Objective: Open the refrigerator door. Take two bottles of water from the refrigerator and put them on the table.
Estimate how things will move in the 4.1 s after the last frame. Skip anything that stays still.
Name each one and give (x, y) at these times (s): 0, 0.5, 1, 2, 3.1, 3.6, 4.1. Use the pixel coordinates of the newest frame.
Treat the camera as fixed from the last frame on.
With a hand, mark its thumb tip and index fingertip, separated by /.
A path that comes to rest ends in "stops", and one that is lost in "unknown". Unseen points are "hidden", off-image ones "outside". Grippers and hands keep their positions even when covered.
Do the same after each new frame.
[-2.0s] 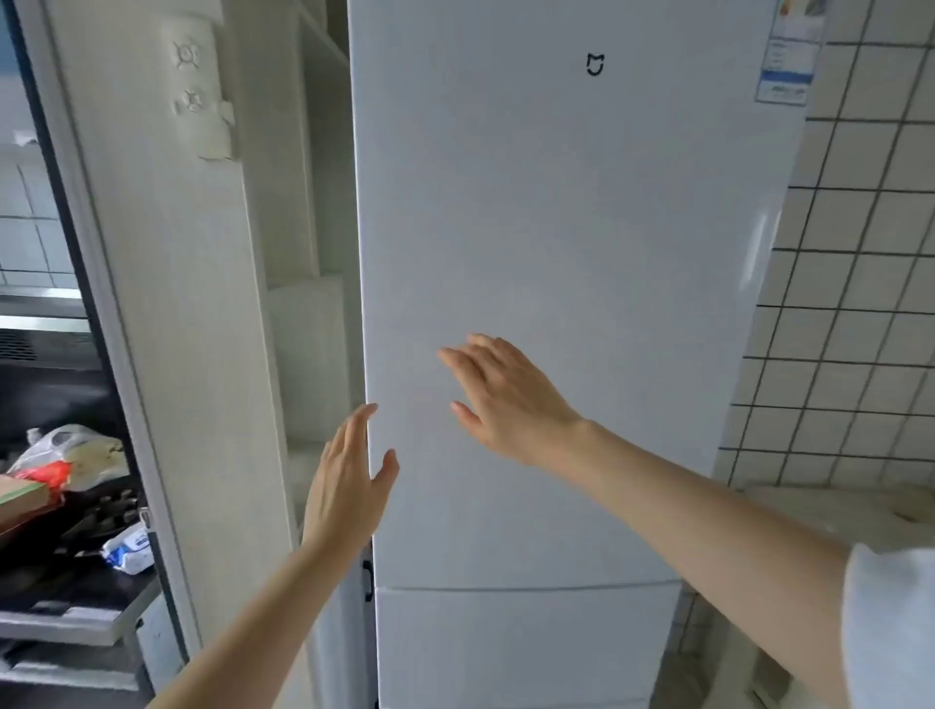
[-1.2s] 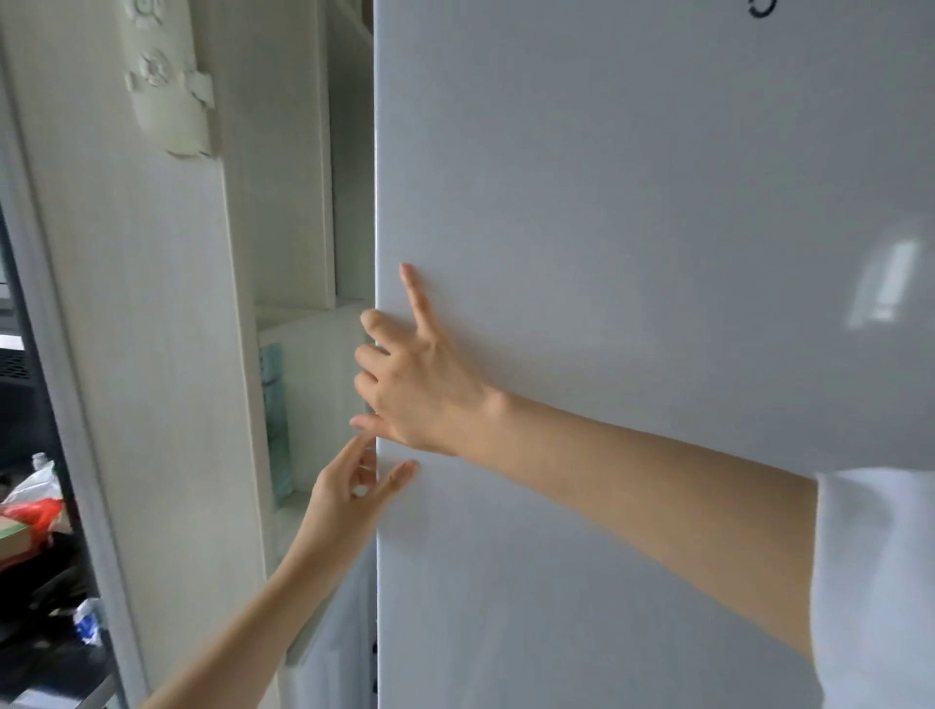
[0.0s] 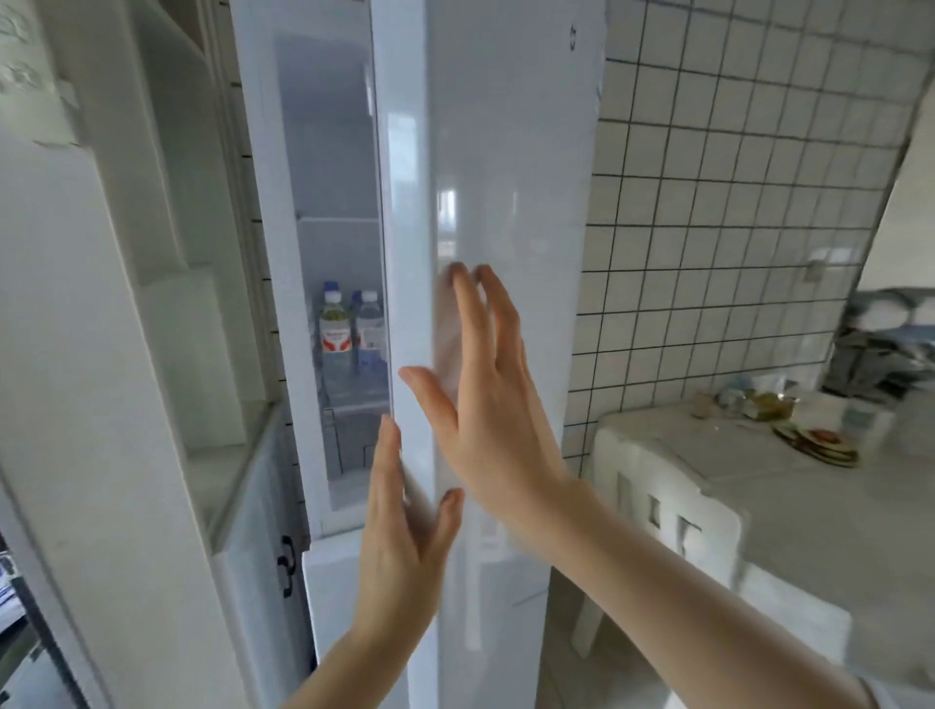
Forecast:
white refrigerator door: (489, 307) (578, 343) (689, 287) (674, 293) (667, 325) stops
left hand: (461, 498)/(396, 418) (745, 543)/(669, 472) outside/(931, 443) (911, 505)/outside (394, 490)/(394, 455) (411, 409)/(406, 387) (446, 343)/(420, 326)
right hand: (405, 360)/(457, 255) (779, 395)/(809, 296) outside outside (501, 430)/(500, 389) (479, 372)/(488, 347) (463, 336)/(485, 326)

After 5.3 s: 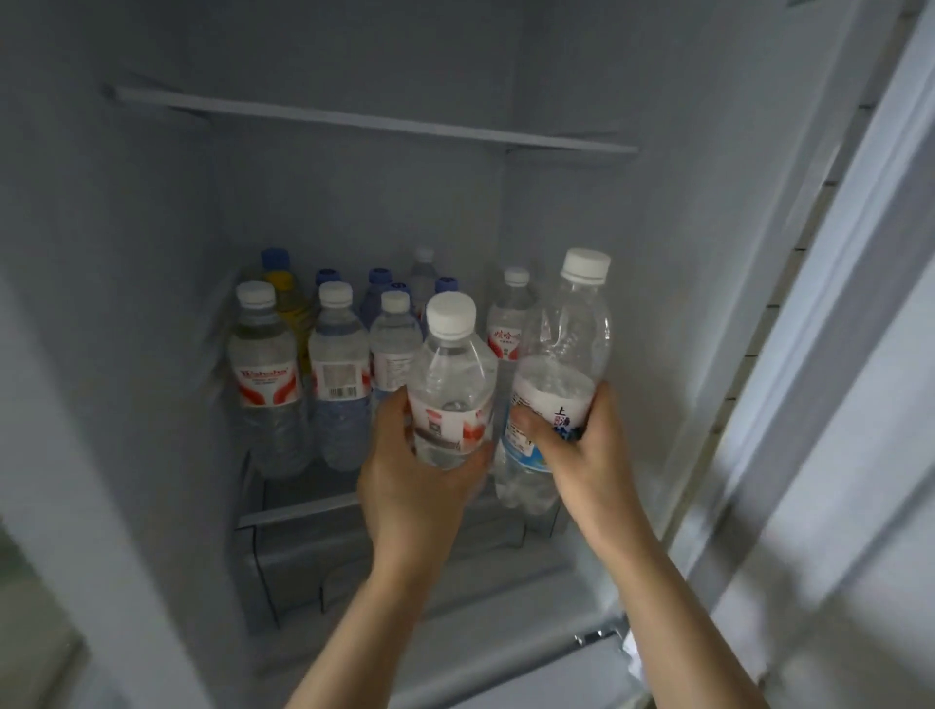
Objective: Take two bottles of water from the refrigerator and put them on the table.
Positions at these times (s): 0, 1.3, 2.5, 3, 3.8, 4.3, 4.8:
clear water bottle with red and white label: (450, 409) hidden outside outside outside outside outside
clear water bottle with blue and white label: (552, 387) hidden outside outside outside outside outside

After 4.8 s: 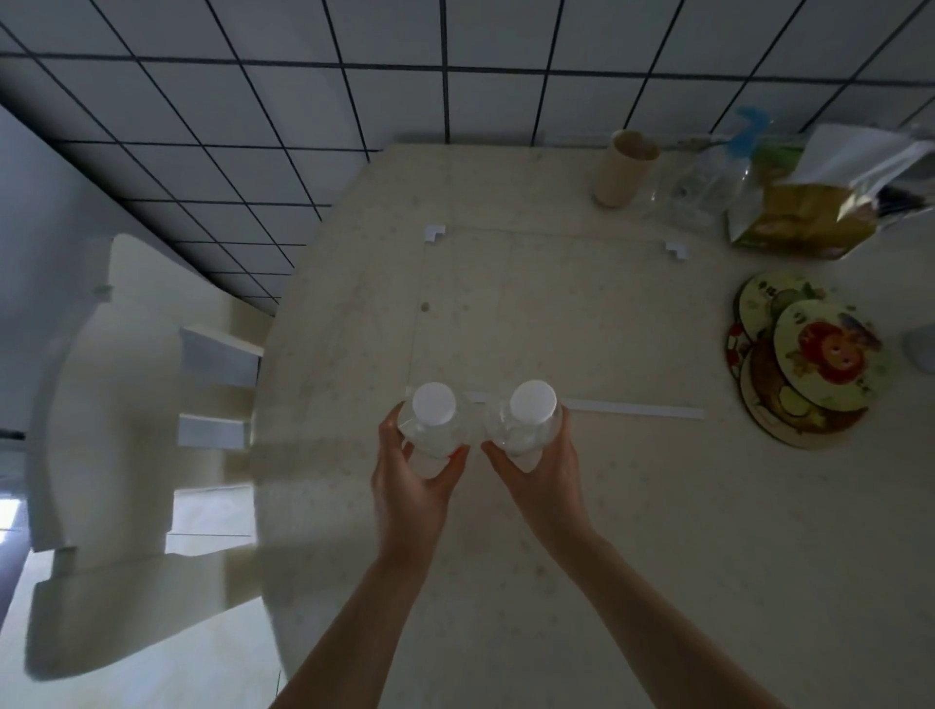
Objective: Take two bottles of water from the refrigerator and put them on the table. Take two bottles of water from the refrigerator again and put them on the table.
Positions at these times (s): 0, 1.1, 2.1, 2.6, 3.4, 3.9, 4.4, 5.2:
clear water bottle with red and white label: (434, 424) outside hidden hidden hidden hidden hidden hidden
clear water bottle with blue and white label: (524, 421) (519, 392) stops
left hand: (468, 450)/(410, 404) outside outside outside outside outside outside outside
right hand: (482, 447)/(530, 394) outside outside outside outside outside outside outside

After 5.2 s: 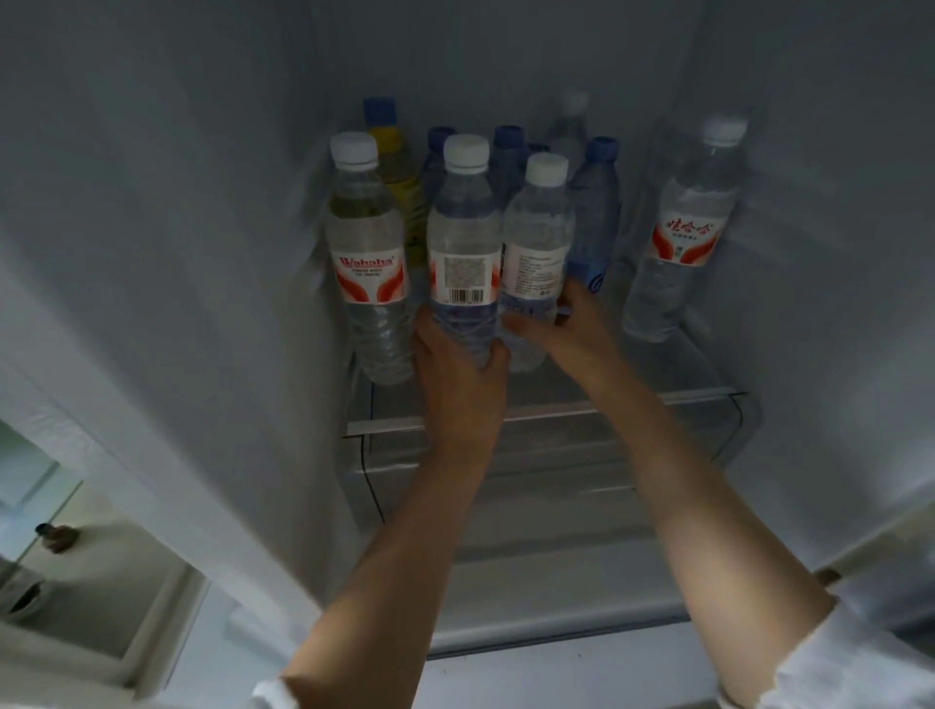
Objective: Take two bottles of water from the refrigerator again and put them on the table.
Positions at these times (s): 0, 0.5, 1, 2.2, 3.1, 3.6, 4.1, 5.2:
clear water bottle with red and white label: (465, 263) (480, 277) (516, 367) outside hidden hidden hidden outside
clear water bottle with white text label: (535, 263) (569, 271) (632, 382) hidden hidden hidden hidden outside
left hand: (502, 341)/(439, 300) (527, 335)/(477, 305) (564, 444)/(503, 406) outside unknown
right hand: (508, 320)/(526, 278) (542, 311)/(562, 280) (595, 428)/(614, 392) unknown

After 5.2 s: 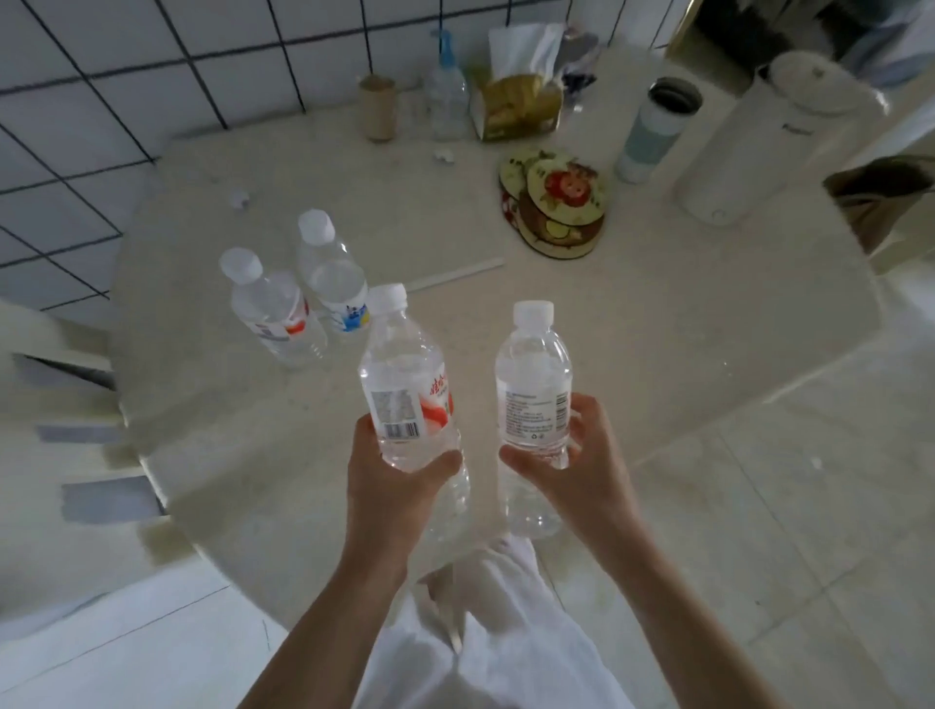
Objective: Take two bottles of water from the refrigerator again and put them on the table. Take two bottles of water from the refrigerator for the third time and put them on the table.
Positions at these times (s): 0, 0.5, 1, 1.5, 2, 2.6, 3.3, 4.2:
clear water bottle with red and white label: (411, 406) (436, 250) (423, 235) (415, 260) (422, 253) (422, 253) hidden hidden
clear water bottle with white text label: (533, 412) (510, 230) (468, 216) (478, 241) (480, 243) (480, 243) hidden hidden
left hand: (461, 455)/(412, 409) (486, 306)/(426, 283) (453, 271)/(399, 256) (450, 279)/(397, 280) (444, 308)/(404, 300) (410, 618)/(396, 601) outside unknown
right hand: (501, 461)/(547, 405) (502, 296)/(522, 237) (470, 264)/(474, 218) (469, 281)/(478, 228) (481, 289)/(493, 260) (461, 521)/(444, 506) outside unknown

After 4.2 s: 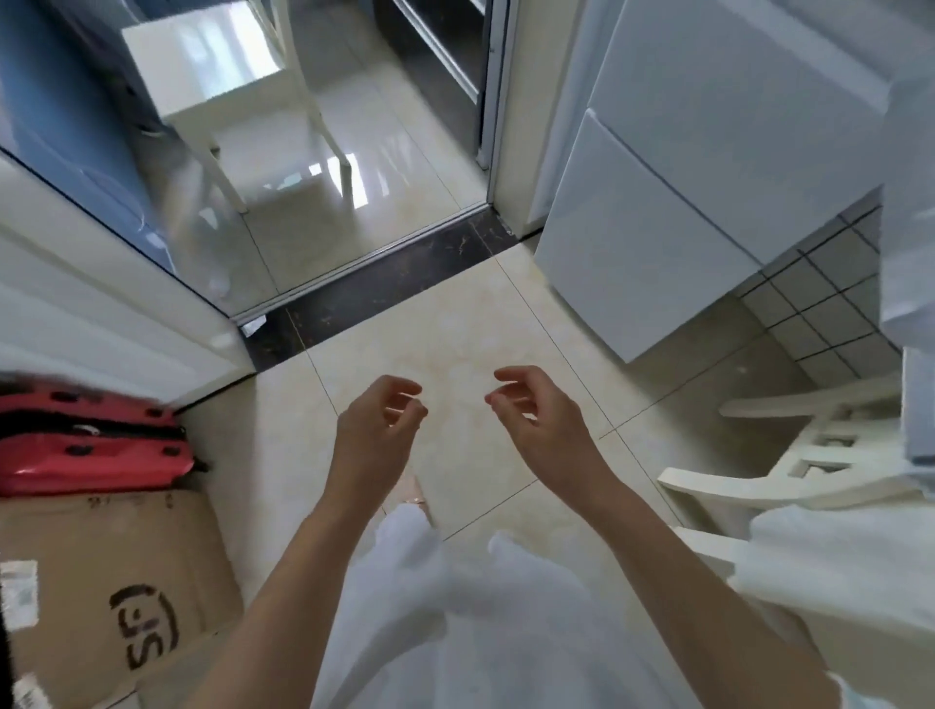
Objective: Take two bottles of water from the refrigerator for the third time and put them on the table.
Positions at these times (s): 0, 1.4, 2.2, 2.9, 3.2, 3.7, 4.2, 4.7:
clear Wahaha bottle with red and white label: hidden outside outside outside outside outside outside (796, 111)
blue Ganten water bottle: hidden outside outside outside outside outside outside (824, 62)
left hand: (413, 403)/(420, 392) outside outside outside outside outside outside outside
right hand: (494, 394)/(492, 374) outside outside outside outside outside outside outside

